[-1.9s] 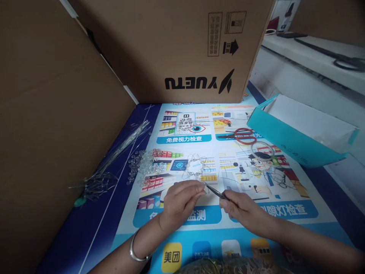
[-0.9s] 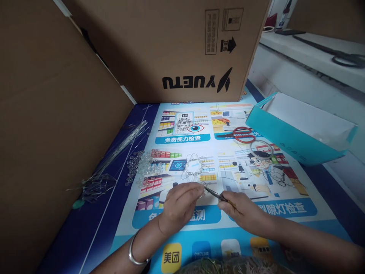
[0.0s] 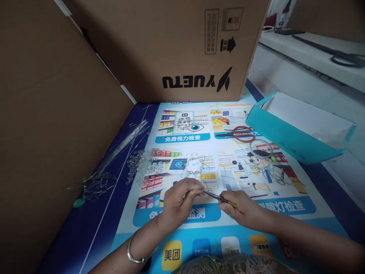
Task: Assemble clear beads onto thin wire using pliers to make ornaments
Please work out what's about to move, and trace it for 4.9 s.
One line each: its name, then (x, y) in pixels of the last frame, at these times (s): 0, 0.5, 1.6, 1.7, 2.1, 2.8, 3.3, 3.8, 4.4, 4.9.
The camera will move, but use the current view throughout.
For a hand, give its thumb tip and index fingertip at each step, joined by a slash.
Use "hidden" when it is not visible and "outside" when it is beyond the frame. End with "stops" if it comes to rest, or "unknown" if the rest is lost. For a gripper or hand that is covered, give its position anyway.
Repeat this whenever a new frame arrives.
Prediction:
yellow-handled pliers: (224, 199) (224, 199) (224, 200) (224, 199) (226, 195) (223, 190) (223, 190) (223, 191) (224, 191) (224, 195)
left hand: (197, 191)/(202, 189) (199, 191)/(206, 186) (200, 191)/(206, 189) (199, 189)/(205, 187) (195, 186)/(199, 188) (200, 184)/(201, 190) (201, 184)/(202, 190) (203, 187)/(205, 189) (203, 186)/(205, 188) (206, 191)/(204, 194)
right hand: (219, 205)/(226, 211) (219, 205)/(227, 211) (220, 206)/(228, 212) (220, 204)/(224, 214) (222, 200)/(228, 207) (223, 194)/(227, 186) (222, 194)/(226, 187) (222, 196)/(226, 190) (222, 196)/(227, 188) (222, 200)/(226, 193)

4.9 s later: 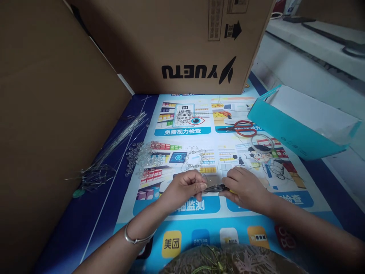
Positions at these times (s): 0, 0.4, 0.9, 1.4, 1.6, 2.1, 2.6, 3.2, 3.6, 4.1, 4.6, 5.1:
yellow-handled pliers: (224, 188) (222, 188) (220, 190) (222, 188) (224, 187) (224, 186) (223, 187) (222, 188) (221, 189) (222, 192) (228, 187) (229, 182)
right hand: (222, 193)/(226, 186) (223, 192)/(227, 186) (227, 190)/(226, 188) (225, 185)/(228, 184) (227, 181)/(227, 182) (229, 180)/(228, 180) (227, 183)/(226, 181) (225, 186)/(226, 183) (221, 193)/(227, 189) (220, 199)/(227, 195) (227, 192)/(231, 186) (227, 187)/(229, 180)

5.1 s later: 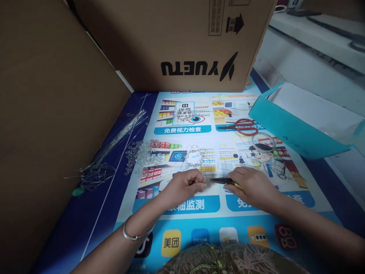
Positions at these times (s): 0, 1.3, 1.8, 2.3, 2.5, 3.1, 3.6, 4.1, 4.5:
yellow-handled pliers: (230, 181) (259, 161) (247, 158) (252, 165) (264, 177) (232, 186) (257, 168) (243, 166) (245, 167)
left hand: (204, 184)/(203, 186) (210, 190)/(203, 201) (218, 204)/(215, 210) (217, 211)/(211, 213) (216, 210)/(210, 213) (222, 227)/(214, 229) (221, 223)/(214, 224) (218, 202)/(210, 200) (171, 190)/(173, 187)
right hand: (228, 186)/(229, 180) (251, 167)/(252, 162) (237, 168)/(235, 157) (255, 174)/(246, 164) (267, 183)/(259, 173) (230, 192)/(224, 178) (259, 174)/(257, 166) (244, 170)/(243, 158) (222, 195)/(216, 179)

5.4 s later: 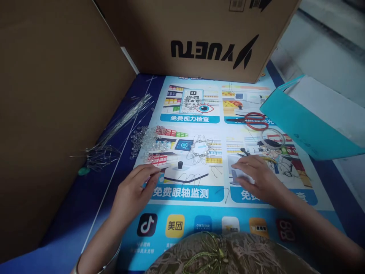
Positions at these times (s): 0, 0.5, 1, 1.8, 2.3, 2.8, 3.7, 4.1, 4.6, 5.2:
yellow-handled pliers: (258, 158) (254, 161) (254, 161) (244, 169) (244, 175) stops
left hand: (159, 176)/(162, 172) (165, 186)/(175, 181) (182, 195)/(191, 189) (196, 202)/(203, 190) (220, 210)/(230, 188) (218, 204)/(226, 190) (216, 200)/(224, 194) (214, 198)/(223, 193) (213, 198)/(223, 195) (215, 196)/(225, 189)
right hand: (238, 180)/(232, 168) (257, 172)/(253, 161) (258, 173)/(254, 160) (246, 180)/(239, 172) (292, 178)/(285, 172) (279, 164)/(277, 158) (284, 179)/(282, 182) (293, 174)/(293, 177) (280, 173)/(278, 175) (301, 175)/(297, 175)

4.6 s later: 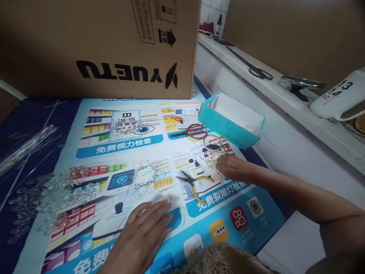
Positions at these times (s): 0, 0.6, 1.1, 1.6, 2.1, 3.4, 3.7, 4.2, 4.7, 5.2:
yellow-handled pliers: (196, 183) (196, 183) (196, 183) (196, 181) (195, 171) (179, 176) stops
thin wire piece with clear bead: hidden (228, 162) (186, 191) (158, 187) (152, 187) stops
left hand: (165, 226)/(175, 217) (164, 224)/(173, 211) (185, 189)/(188, 193) (154, 175)/(157, 180) (145, 170)/(145, 179) (141, 169)/(142, 178) (143, 170)/(144, 178) stops
right hand: (223, 168)/(222, 170) (231, 167)/(230, 168) (195, 195)/(194, 194) (199, 196)/(195, 179) (197, 184)/(193, 171) (182, 179)/(176, 172) (182, 178)/(176, 173) stops

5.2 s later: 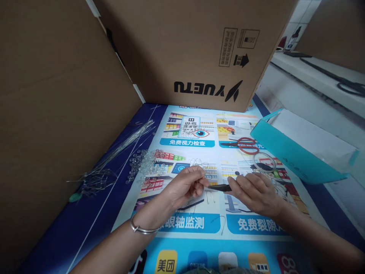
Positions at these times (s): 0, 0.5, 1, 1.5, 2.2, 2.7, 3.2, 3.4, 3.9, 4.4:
yellow-handled pliers: (229, 187) (230, 189) (232, 190) (235, 193) (237, 184) (221, 191) (222, 191) stops
thin wire piece with clear bead: (207, 186) (209, 188) (209, 188) (209, 191) (201, 174) (202, 185) stops
left hand: (206, 171)/(203, 177) (208, 173)/(208, 180) (207, 175)/(209, 183) (211, 185)/(212, 190) (201, 167)/(199, 174) (207, 172)/(202, 182) (208, 174)/(203, 183) (209, 174)/(203, 184) stops
right hand: (234, 189)/(229, 183) (230, 196)/(234, 191) (229, 197)/(232, 191) (230, 198)/(234, 197) (234, 192)/(234, 179) (227, 194)/(221, 185) (228, 194)/(222, 185) (227, 194)/(221, 187) (228, 195)/(221, 187) (224, 202)/(221, 189)

